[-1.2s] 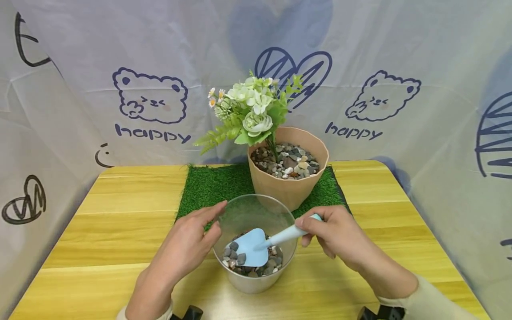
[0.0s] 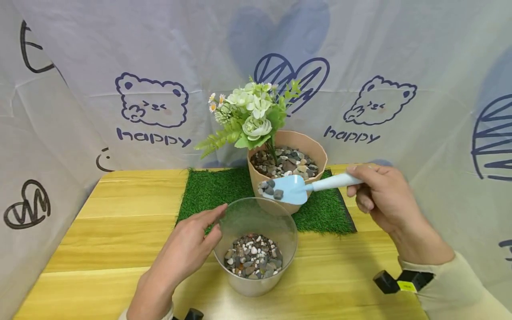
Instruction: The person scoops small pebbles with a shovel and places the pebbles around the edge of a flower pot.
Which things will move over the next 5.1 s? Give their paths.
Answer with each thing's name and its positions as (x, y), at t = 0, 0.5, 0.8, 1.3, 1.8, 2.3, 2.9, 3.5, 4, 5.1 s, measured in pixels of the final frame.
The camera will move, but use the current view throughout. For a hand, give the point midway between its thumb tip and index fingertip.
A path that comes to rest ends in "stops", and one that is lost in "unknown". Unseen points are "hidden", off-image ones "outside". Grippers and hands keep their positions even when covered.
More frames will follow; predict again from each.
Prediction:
light blue shovel: (309, 187) (344, 151) (352, 148) (351, 147) (347, 148) (301, 194) (276, 237) (274, 241) (273, 244) (271, 250)
scoop of dark gray pebbles: (270, 189) (310, 150) (320, 150) hidden hidden hidden hidden hidden hidden hidden
right hand: (339, 174) (365, 142) (366, 142) (363, 143) (361, 146) (320, 181) (279, 223) (274, 226) (275, 229) (282, 220)

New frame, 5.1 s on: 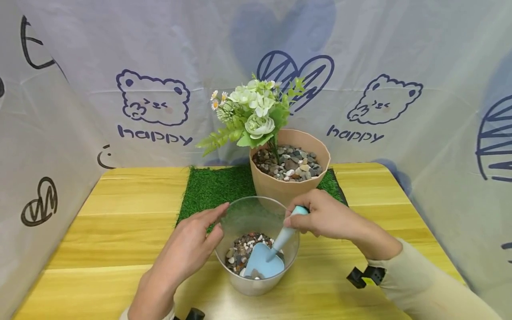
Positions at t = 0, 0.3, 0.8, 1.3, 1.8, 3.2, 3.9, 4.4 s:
light blue shovel: (273, 251) (270, 248) (270, 240) (270, 242) (281, 228) (332, 148) (338, 148) (355, 169)
scoop of gray-brown pebbles: (254, 275) (246, 270) (242, 262) (241, 263) (248, 244) (304, 151) hidden hidden
right hand: (284, 220) (289, 215) (293, 211) (294, 213) (307, 201) (347, 143) (355, 146) (385, 163)

